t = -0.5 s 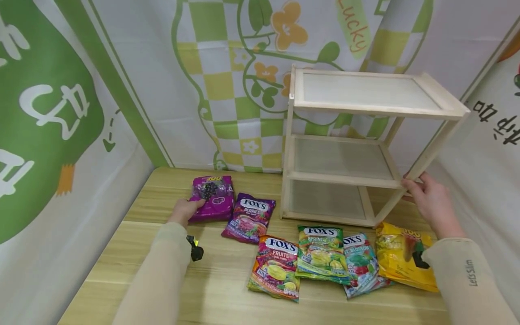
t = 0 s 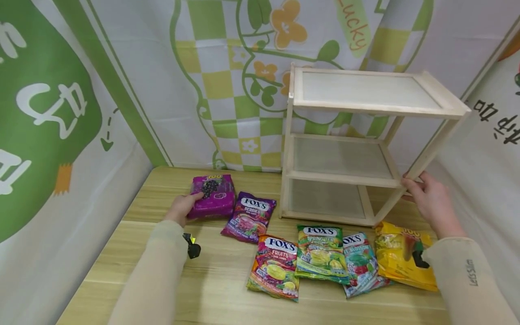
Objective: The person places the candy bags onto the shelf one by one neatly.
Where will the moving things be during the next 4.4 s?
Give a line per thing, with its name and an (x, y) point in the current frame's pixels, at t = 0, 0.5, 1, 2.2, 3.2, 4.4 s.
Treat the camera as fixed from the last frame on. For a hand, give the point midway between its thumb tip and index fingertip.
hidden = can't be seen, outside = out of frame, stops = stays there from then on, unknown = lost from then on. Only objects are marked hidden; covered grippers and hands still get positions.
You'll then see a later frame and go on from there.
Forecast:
purple blackcurrant gummy bag: (212, 195) (215, 196) (214, 199) (213, 174) (221, 146) (228, 126)
left hand: (193, 195) (199, 196) (198, 199) (191, 176) (197, 150) (203, 129)

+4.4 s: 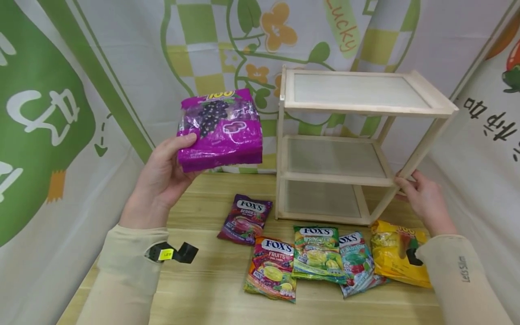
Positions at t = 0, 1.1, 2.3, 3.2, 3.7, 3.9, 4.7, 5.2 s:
purple blackcurrant gummy bag: (220, 129) (226, 112) (244, 102) (258, 97) (267, 96) (272, 96) (289, 97) (294, 96)
left hand: (195, 133) (200, 118) (215, 107) (227, 101) (234, 100) (238, 97) (252, 92) (256, 91)

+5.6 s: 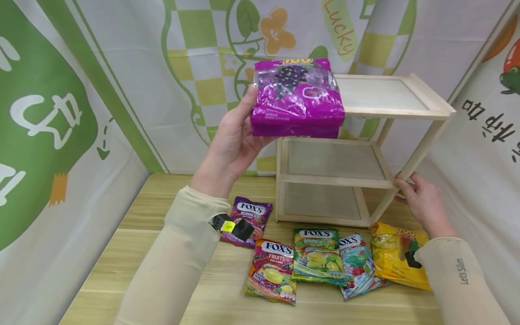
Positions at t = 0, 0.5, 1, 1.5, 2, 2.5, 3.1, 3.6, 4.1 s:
purple blackcurrant gummy bag: (297, 97) (303, 96) (305, 95) (308, 94) stops
left hand: (258, 92) (261, 89) (262, 88) (264, 88) (264, 88) (277, 98) (269, 98) (270, 97) (282, 95)

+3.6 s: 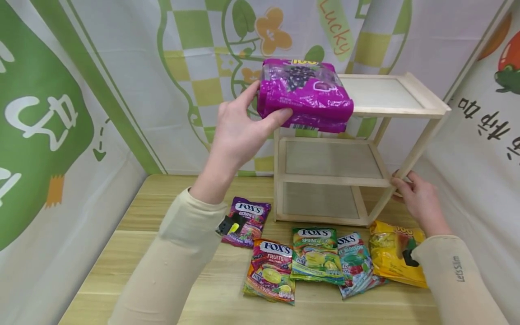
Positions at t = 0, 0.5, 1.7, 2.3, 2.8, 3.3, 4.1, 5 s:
purple blackcurrant gummy bag: (306, 95) (306, 95) (316, 90) (316, 87) (316, 85) stops
left hand: (267, 97) (278, 94) (288, 94) (290, 90) (290, 87) (291, 86) (283, 91) (273, 117)

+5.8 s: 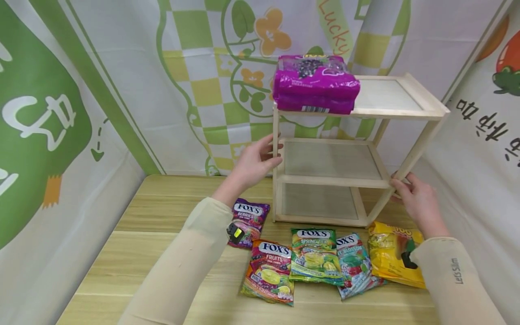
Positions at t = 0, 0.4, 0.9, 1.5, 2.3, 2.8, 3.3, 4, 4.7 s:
right hand: (381, 177) (381, 177) (380, 178) (383, 179) (405, 215) (406, 231) unknown

